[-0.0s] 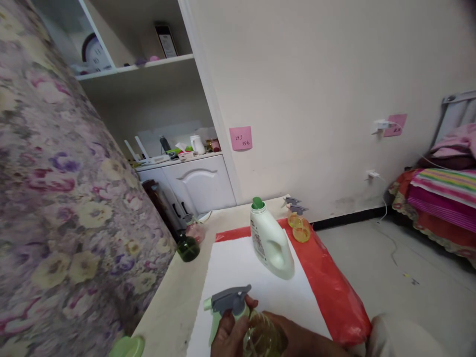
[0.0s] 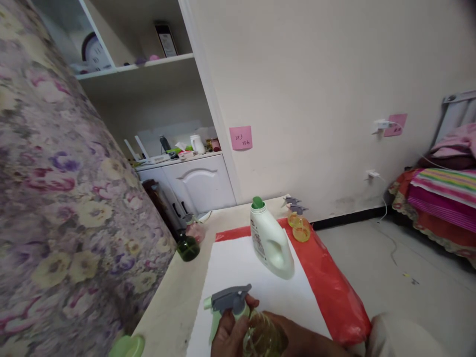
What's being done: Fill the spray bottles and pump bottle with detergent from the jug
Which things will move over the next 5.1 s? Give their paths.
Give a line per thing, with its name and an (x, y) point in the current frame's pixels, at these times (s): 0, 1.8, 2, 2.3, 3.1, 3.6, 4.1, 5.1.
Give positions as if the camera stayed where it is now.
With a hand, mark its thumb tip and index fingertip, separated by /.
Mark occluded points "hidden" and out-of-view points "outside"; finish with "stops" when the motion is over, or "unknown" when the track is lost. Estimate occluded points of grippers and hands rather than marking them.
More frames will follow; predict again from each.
yellow-green translucent spray bottle: (262, 337) (262, 311) (265, 298) (259, 289) (255, 292) stops
grey and green trigger spray head with tube: hidden (176, 266) (212, 282) stops
pale green detergent jug: (271, 241) (271, 241) (271, 241) (271, 241) (271, 241) (271, 241) (268, 244) (313, 277)
right hand: outside/(244, 328) (270, 346)/(262, 294) (265, 323)/(266, 281) (259, 310)/(262, 273) (266, 314)/(269, 277) (287, 253)/(293, 238) (267, 242)/(272, 240) (307, 267)/(311, 255)

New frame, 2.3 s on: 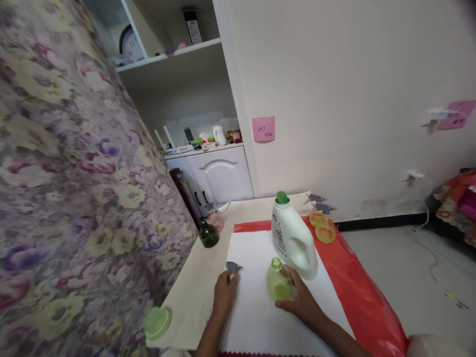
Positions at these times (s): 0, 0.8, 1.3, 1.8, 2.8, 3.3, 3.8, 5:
yellow-green translucent spray bottle: (280, 283) (275, 284) (276, 283) (278, 287) (276, 285) (274, 288) (275, 288) (273, 291)
pale green detergent jug: (293, 238) (293, 238) (293, 238) (291, 239) (350, 280) (371, 312) (371, 307) (365, 294)
right hand: (279, 304)/(282, 267) (286, 308)/(289, 272) (313, 251)/(319, 236) (290, 237)/(295, 235) (344, 270)/(346, 257) (355, 301)/(333, 260) (347, 306)/(325, 263) (338, 291)/(323, 263)

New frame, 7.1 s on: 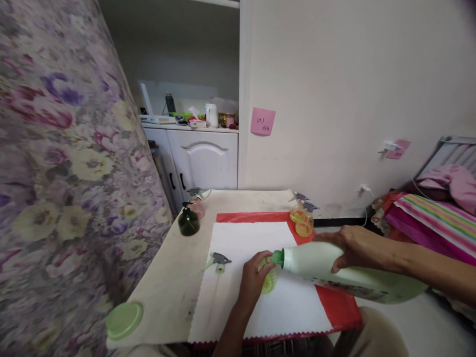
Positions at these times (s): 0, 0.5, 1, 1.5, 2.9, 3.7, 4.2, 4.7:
right hand: (335, 269)/(312, 239) (335, 269)/(313, 241) (336, 269)/(320, 249) (336, 268)/(318, 246) (337, 266)/(312, 239) (335, 268)/(318, 246) stops

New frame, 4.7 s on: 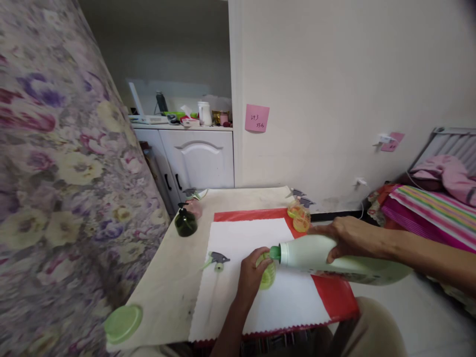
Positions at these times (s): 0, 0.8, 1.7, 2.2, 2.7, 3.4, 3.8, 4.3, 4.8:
right hand: (330, 259)/(313, 241) (328, 258)/(310, 238) (330, 261)/(305, 232) (331, 260)/(310, 236) (330, 258)/(308, 234) (330, 258)/(307, 233) (328, 258)/(308, 234) stops

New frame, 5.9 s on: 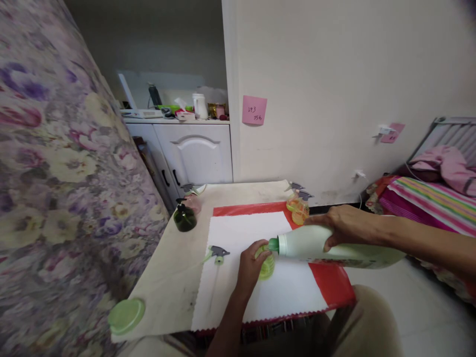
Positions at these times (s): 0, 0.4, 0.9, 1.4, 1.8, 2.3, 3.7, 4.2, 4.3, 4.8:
yellow-green translucent spray bottle: (266, 265) (267, 264) (266, 265) (267, 264) (267, 263) (267, 262) (270, 262) (271, 272) (272, 276) (278, 281)
grey and green trigger spray head with tube: (219, 253) (219, 253) (219, 253) (219, 253) (219, 253) (219, 253) (219, 241) (220, 229) (223, 224) (244, 235)
pale green detergent jug: (336, 247) (337, 247) (336, 247) (336, 258) (335, 244) (284, 215) stops
left hand: (268, 252)/(270, 245) (268, 252)/(270, 245) (268, 251)/(270, 245) (268, 251)/(269, 244) (265, 249)/(267, 241) (262, 247)/(261, 239) (225, 245)/(222, 249) (239, 240)/(225, 233) (245, 238)/(230, 232) (263, 246)/(250, 238)
right hand: (325, 249)/(307, 229) (327, 248)/(305, 227) (325, 249)/(304, 225) (326, 257)/(309, 232) (332, 235)/(323, 212) (286, 214)/(294, 202) (266, 287)/(265, 249) (267, 291)/(263, 256) (268, 296)/(263, 260) (274, 306)/(266, 263)

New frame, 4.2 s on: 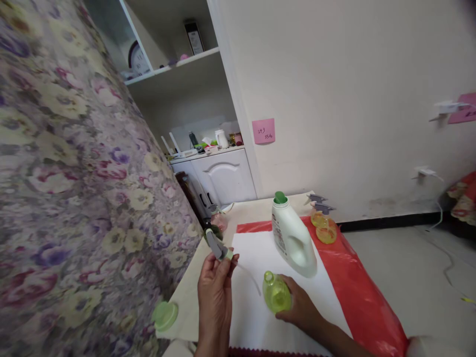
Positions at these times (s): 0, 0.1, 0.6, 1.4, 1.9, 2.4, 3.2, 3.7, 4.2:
yellow-green translucent spray bottle: (277, 295) (277, 298) (279, 305) (283, 303) (284, 300) (282, 303) (282, 312) (282, 317) (282, 320)
grey and green trigger spray head with tube: (217, 246) (217, 242) (240, 252) (257, 268) (255, 265) (258, 261) (260, 262) stops
left hand: (228, 257)/(220, 250) (230, 256)/(221, 249) (253, 265)/(244, 256) (270, 281)/(264, 271) (269, 277)/(265, 269) (265, 276)/(264, 265) unknown
right hand: (280, 316)/(277, 276) (280, 322)/(276, 280) (283, 334)/(276, 284) (287, 329)/(280, 283) (290, 325)/(283, 280) (285, 335)/(279, 285) (287, 344)/(277, 286) (292, 352)/(273, 290) (292, 355)/(272, 291)

